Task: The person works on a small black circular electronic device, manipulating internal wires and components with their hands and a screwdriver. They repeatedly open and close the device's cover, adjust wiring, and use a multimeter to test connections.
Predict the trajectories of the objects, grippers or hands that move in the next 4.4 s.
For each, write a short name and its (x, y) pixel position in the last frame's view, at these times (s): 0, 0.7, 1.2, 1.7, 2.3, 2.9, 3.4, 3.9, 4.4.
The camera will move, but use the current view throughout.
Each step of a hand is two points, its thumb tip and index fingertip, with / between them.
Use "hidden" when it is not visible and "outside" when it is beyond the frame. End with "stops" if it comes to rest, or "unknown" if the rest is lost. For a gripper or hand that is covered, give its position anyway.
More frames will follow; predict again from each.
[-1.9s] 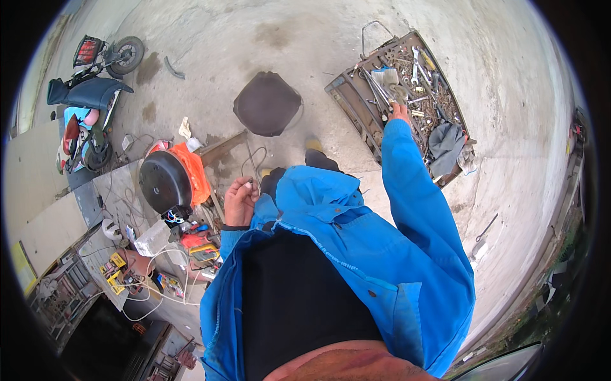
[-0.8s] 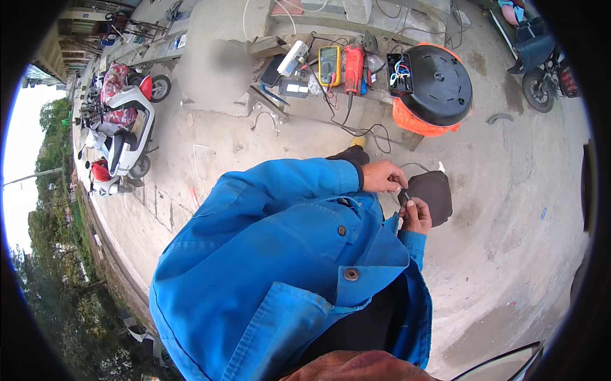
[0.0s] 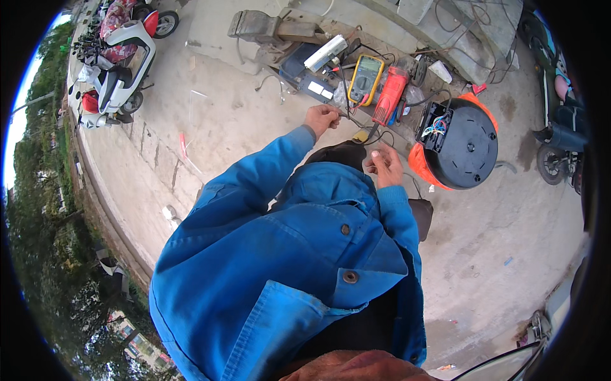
black round plastic cover with wiring box: (461, 144) (461, 144) (461, 144) (461, 144) (466, 146) (468, 154) (479, 159) (485, 161) (499, 159)
thin dark loose wire: (406, 175) (398, 164) (434, 198) hidden hidden hidden hidden hidden hidden
left hand: (336, 114)/(339, 114) (315, 85)/(319, 80) (365, 109)/(366, 104) (425, 133)/(409, 112) (425, 125)/(415, 106) (490, 139)/(489, 128) (493, 140)/(492, 132) (497, 134)/(495, 125) (498, 171)/(496, 129)
right hand: (376, 153)/(378, 148) (415, 179)/(413, 177) (451, 208)/(455, 207) (470, 173)/(482, 180) (471, 173)/(483, 171) (466, 168)/(471, 172) (470, 178)/(475, 176) (476, 186)/(478, 173) (481, 183)/(484, 165)

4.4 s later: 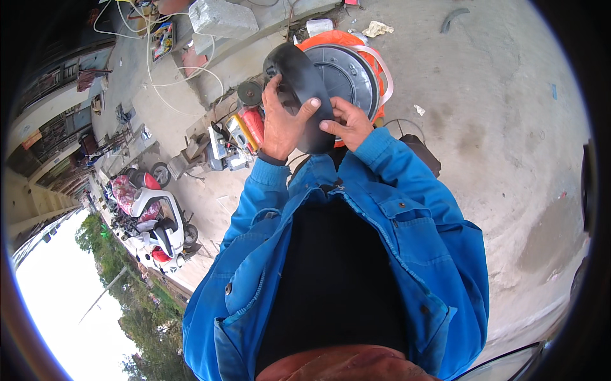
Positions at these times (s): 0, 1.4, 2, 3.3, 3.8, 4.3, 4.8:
black round plastic cover with wiring box: (301, 95) (268, 100) (262, 108) (309, 99) (339, 91) (345, 92) (348, 90)
round grey appliance body: (344, 86) (323, 92) (322, 94) hidden hidden hidden hidden
small black connector with coloured wires: hidden hidden hidden (272, 112) (299, 102) (304, 101) (307, 100)
left hand: (314, 101)/(277, 78) (288, 110)/(251, 91) (269, 116)/(235, 100) (327, 116)/(305, 98) (265, 88)/(263, 84) (274, 79)/(272, 69) (251, 98)/(247, 88)
right hand: (322, 126)/(318, 104) (353, 91)/(364, 77) (344, 97)/(347, 82) (369, 73)/(363, 77) (375, 68)/(369, 71) (382, 71)/(374, 74) (386, 68)/(376, 71)

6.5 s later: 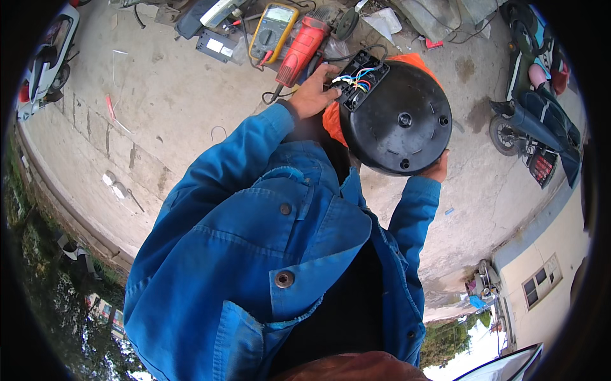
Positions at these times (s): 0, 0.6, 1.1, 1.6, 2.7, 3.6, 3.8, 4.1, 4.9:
black round plastic cover with wiring box: (397, 118) (399, 116) (402, 117) (404, 115) (408, 111) (405, 120) (396, 118) (397, 126) (411, 148)
left hand: (341, 92)/(340, 72) (348, 84)/(349, 76) (350, 81)/(347, 76) (353, 78)/(354, 75) (341, 77)/(336, 69) (330, 81)/(331, 69) (331, 85)/(334, 69) (335, 118)/(321, 90) (383, 161)/(389, 163)
right hand: (448, 151)/(434, 138) (451, 147)/(437, 134) (459, 147)/(446, 134) (462, 140)/(450, 131) (457, 148)/(452, 122) (459, 138)/(449, 121) (458, 128)/(450, 118) (453, 132)/(449, 122) (452, 141)/(452, 129)

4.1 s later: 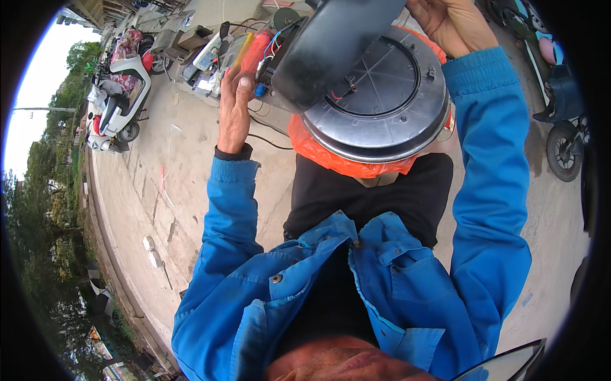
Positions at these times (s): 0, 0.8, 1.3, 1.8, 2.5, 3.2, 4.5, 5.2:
black round plastic cover with wiring box: (334, 48) (357, 45) (368, 56) (353, 55) (363, 53) (364, 50) (342, 61) (312, 41)
round grey appliance body: (377, 93) (377, 93) (377, 93) (377, 97) (376, 93) (383, 94) (374, 114) (374, 114)
left hand: (245, 77)/(243, 66) (333, 112)/(295, 60) (337, 105)/(301, 62) (328, 99)/(291, 61) (326, 105)/(290, 73) (333, 109)/(290, 77) (333, 97)/(281, 65) (256, 79)/(275, 72)
right hand: outside (422, 2)/outside (451, 33)/(424, 29) (442, 86)/(451, 61) (434, 107)/(446, 87) (400, 142)/(423, 106) (392, 63)/(377, 45) (385, 38)/(368, 15)

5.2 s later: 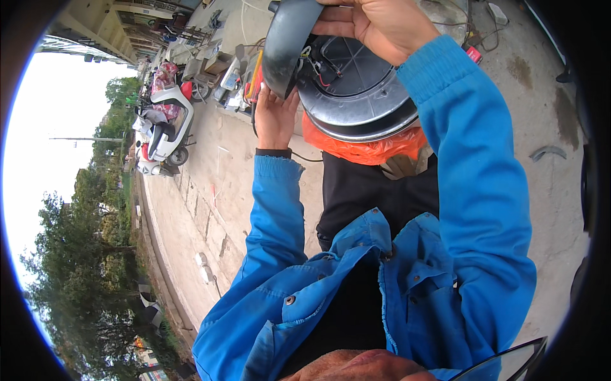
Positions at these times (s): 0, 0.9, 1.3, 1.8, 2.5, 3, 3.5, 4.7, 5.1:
black round plastic cover with wiring box: (288, 43) (287, 42) (321, 46) (342, 53) (346, 65) (347, 60) (371, 50) (360, 47) (344, 61)
small black connector with coloured wires: hidden hidden hidden (269, 59) (282, 54) (283, 55) (279, 64) (285, 58) (288, 67)
left hand: (262, 86)/(280, 78) (265, 88)/(274, 76) (270, 91)/(276, 79) (272, 85)/(281, 75) (271, 85)/(275, 77) (271, 86)/(272, 78) (271, 74)/(271, 65) (288, 61)/(291, 59) (282, 95)/(263, 75)
right hand: (318, 16)/(303, 5) (324, 14)/(313, 5) (364, 11)/(348, 7) (420, 38)/(396, 26) (443, 44)/(420, 35) (439, 30)/(425, 27) (436, 28)/(427, 18) (423, 10)/outside (441, 20)/(425, 17)

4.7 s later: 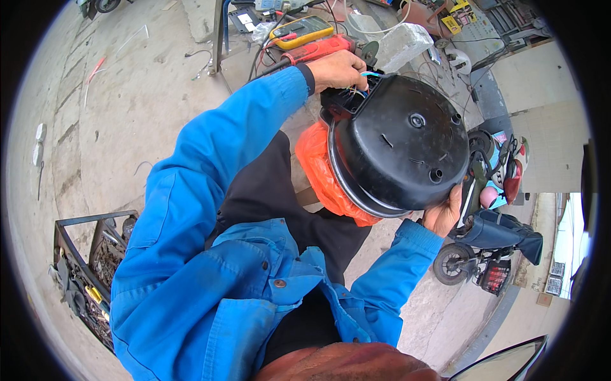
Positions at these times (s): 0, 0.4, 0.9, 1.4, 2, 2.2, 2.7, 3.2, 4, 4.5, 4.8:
black round plastic cover with wiring box: (402, 141) (394, 144) (397, 144) (398, 142) (394, 142) (396, 141) (396, 141) (389, 154) (395, 148) (395, 144) (394, 143)
small black connector with coloured wires: (365, 82) (356, 87) (356, 89) (352, 91) (349, 95) (349, 95) (352, 91) (363, 75) (367, 70) (366, 73) (362, 79)
left hand: (366, 88)/(364, 86) (340, 108)/(347, 75) (333, 113)/(350, 94) (327, 115)/(349, 106) (322, 116)/(347, 105) (326, 116)/(350, 104) (326, 117)/(348, 102) (346, 81)/(366, 69) (355, 72)/(373, 63) (354, 74)/(370, 65) (349, 81)/(364, 72)
right hand: (457, 189)/(458, 172) (449, 189)/(444, 174) (447, 194)/(445, 178) (442, 203)/(444, 185) (439, 225)/(439, 209) (440, 227)/(440, 207) (435, 218)/(437, 203) (440, 207)/(437, 190) (446, 196)/(442, 180) (449, 188)/(443, 173) (449, 187)/(442, 172)

